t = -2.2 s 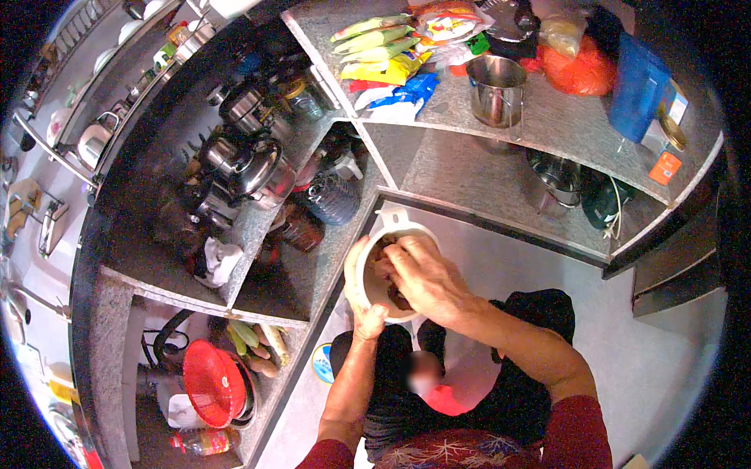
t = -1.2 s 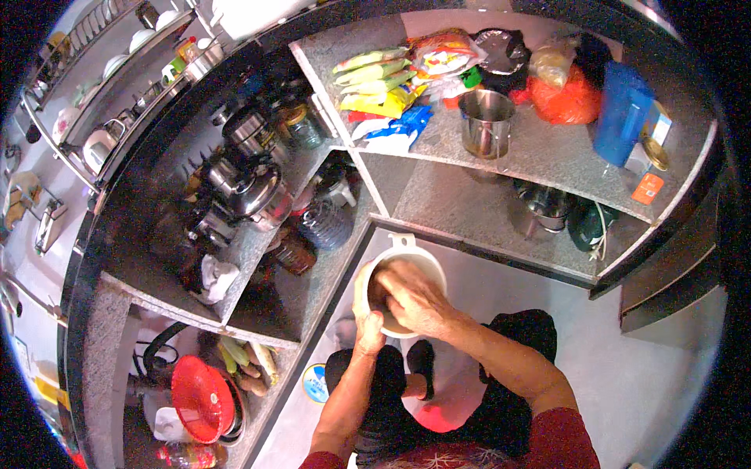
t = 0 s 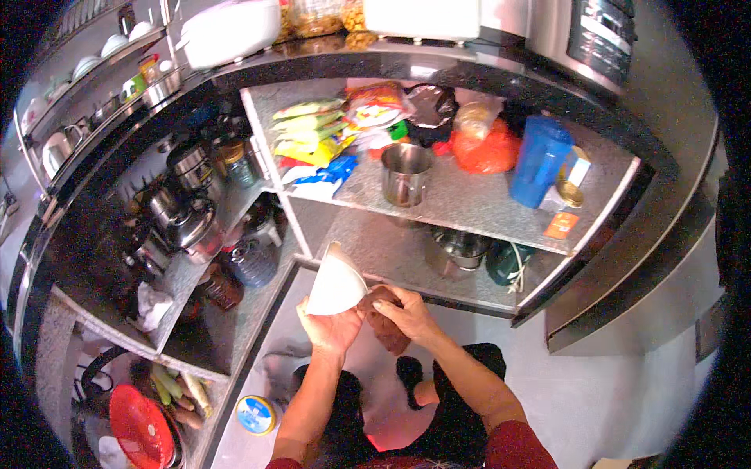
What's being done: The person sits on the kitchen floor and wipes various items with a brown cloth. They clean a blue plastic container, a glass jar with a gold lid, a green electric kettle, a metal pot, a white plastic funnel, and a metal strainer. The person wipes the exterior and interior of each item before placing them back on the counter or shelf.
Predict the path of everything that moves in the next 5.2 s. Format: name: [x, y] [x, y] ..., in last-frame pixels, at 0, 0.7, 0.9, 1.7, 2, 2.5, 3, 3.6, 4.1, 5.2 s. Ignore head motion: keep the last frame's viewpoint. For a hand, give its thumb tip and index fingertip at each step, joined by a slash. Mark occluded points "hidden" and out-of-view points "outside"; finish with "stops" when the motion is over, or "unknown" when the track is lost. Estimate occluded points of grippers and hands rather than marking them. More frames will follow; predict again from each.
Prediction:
white plastic funnel: [336, 285] [480, 211] stops
steel pot with wire handle: [406, 175] [406, 175] [406, 175] [409, 172] [368, 228] [338, 273] [310, 286] [334, 288] [351, 295] [357, 301]
brown cloth: [385, 319] [501, 217] [505, 211] [418, 210] [406, 219] [383, 239] [353, 264] [316, 302] [347, 300] [350, 271]
left hand: [310, 289]/[336, 265] [326, 285]/[340, 289] [320, 284]/[333, 288] [324, 291]/[332, 293] [342, 285]/[326, 276] [332, 296]/[304, 266] [308, 300]/[281, 269] [306, 297]/[296, 272] [340, 309]/[316, 278] [344, 315]/[330, 284]
right hand: [376, 302]/[374, 294] [498, 191]/[500, 192] [505, 182]/[503, 176] [401, 184]/[406, 180] [363, 266]/[366, 261] [337, 318]/[343, 312] [336, 297]/[324, 274] [312, 309]/[309, 297] [337, 325]/[334, 311] [335, 313]/[323, 296]

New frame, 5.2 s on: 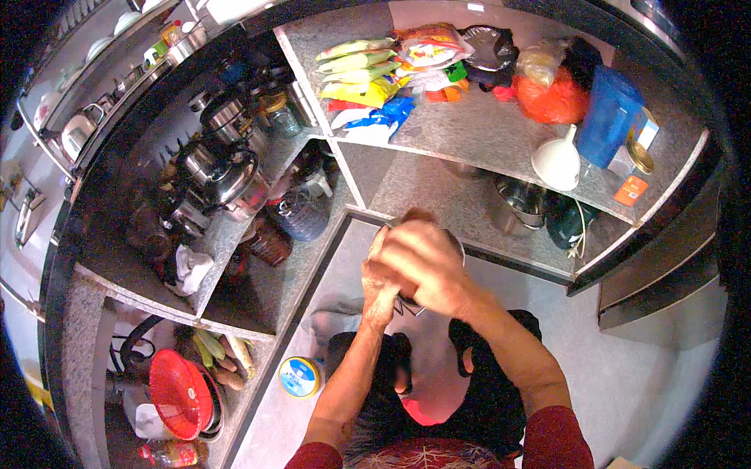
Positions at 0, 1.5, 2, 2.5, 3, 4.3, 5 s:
steel pot with wire handle: [420, 258] [398, 259] [396, 251] [392, 254] [429, 263] [395, 243] [409, 299]
brown cloth: [417, 223] [425, 217] [436, 225] [399, 237] [436, 222] [406, 260] [391, 273]
left hand: [405, 273]/[389, 237] [361, 275]/[364, 235] [372, 268]/[375, 248] [432, 279]/[417, 269] [445, 299]/[436, 294] [348, 247]/[379, 236] [371, 262]/[399, 288]
right hand: [397, 273]/[385, 253] [440, 216]/[431, 199] [427, 238]/[435, 208] [395, 253]/[395, 226] [436, 210]/[430, 204] [411, 278]/[389, 253] [401, 277]/[385, 257]

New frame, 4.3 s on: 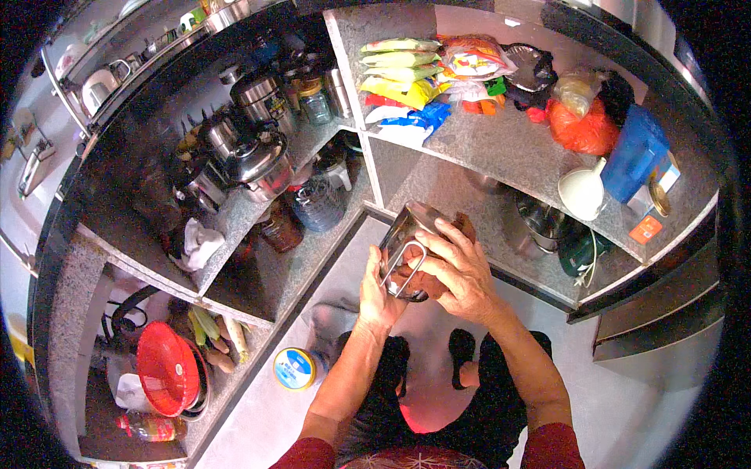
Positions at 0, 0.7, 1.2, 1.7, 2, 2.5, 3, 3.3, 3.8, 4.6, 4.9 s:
steel pot with wire handle: [420, 249] [427, 306] [416, 276] [403, 251] [408, 253] [398, 244] [424, 253] [413, 244] [405, 239] [425, 253] [420, 259]
brown cloth: [432, 267] [414, 278] [430, 262] [448, 246] [425, 234] [401, 263] [456, 216] [410, 260] [447, 241] [474, 234] [466, 236]
left hand: [372, 246]/[405, 239] [395, 264]/[417, 294] [387, 249]/[407, 259] [396, 250]/[407, 241] [415, 256]/[416, 246] [383, 255]/[404, 242] [391, 248]/[414, 233] [375, 251]/[397, 231] [369, 251]/[379, 236] [372, 259]/[393, 245] [397, 273]/[398, 256]
right hand: [432, 286]/[417, 258] [424, 284]/[410, 261] [438, 271]/[425, 247] [446, 255]/[462, 237] [433, 234]/[446, 216] [405, 271]/[420, 250] [461, 224]/[461, 212] [419, 269]/[425, 251] [445, 235]/[450, 212] [470, 224]/[444, 222] [478, 224]/[456, 223]

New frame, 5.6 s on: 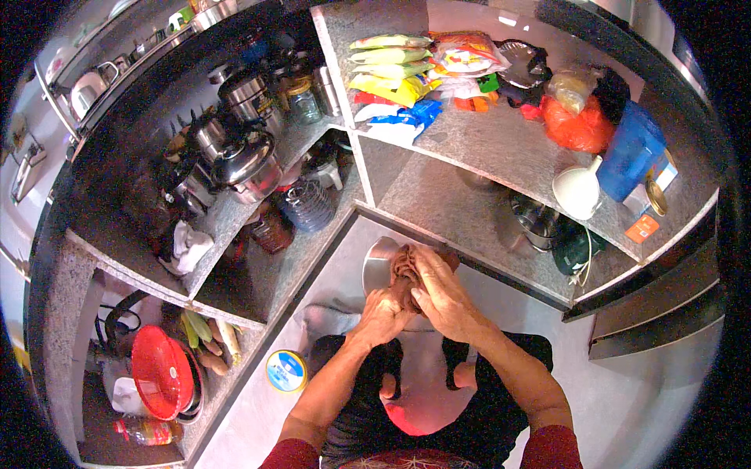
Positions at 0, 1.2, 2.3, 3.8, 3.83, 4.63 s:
white plastic funnel: [576, 192] [576, 192] [576, 192] [576, 192] [576, 192] [541, 194]
steel pot with wire handle: [393, 270] [426, 251] [451, 296] [442, 239] [443, 237] [461, 227]
brown cloth: [407, 272] [466, 248] [443, 254] [586, 242] [591, 235] [587, 206]
left hand: [417, 304]/[411, 300] [426, 276]/[378, 237] [437, 335]/[407, 254] [414, 247]/[429, 249] [416, 247]/[430, 248] [448, 245]/[426, 239]
right hand: [414, 291]/[420, 254] [458, 241]/[456, 231] [442, 246]/[431, 223] [590, 214]/[596, 204] [593, 206]/[599, 198] [579, 169]/[575, 164]

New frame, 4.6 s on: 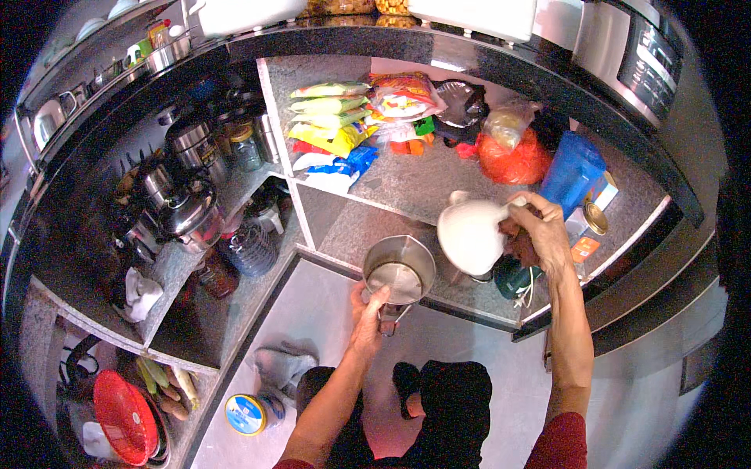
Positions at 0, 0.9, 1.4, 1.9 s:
white plastic funnel: [473, 236] [406, 273] [433, 317] [485, 312]
steel pot with wire handle: [398, 271] [395, 308] [418, 315] [430, 335]
brown cloth: [520, 243] [457, 310] [487, 327] [521, 370]
left hand: [385, 290]/[366, 283] [385, 303]/[389, 297] [404, 320]/[405, 310] [420, 336]/[418, 317]
right hand: [510, 209]/[507, 204] [428, 335]/[423, 323] [465, 313]/[467, 281] [500, 361]/[514, 344]

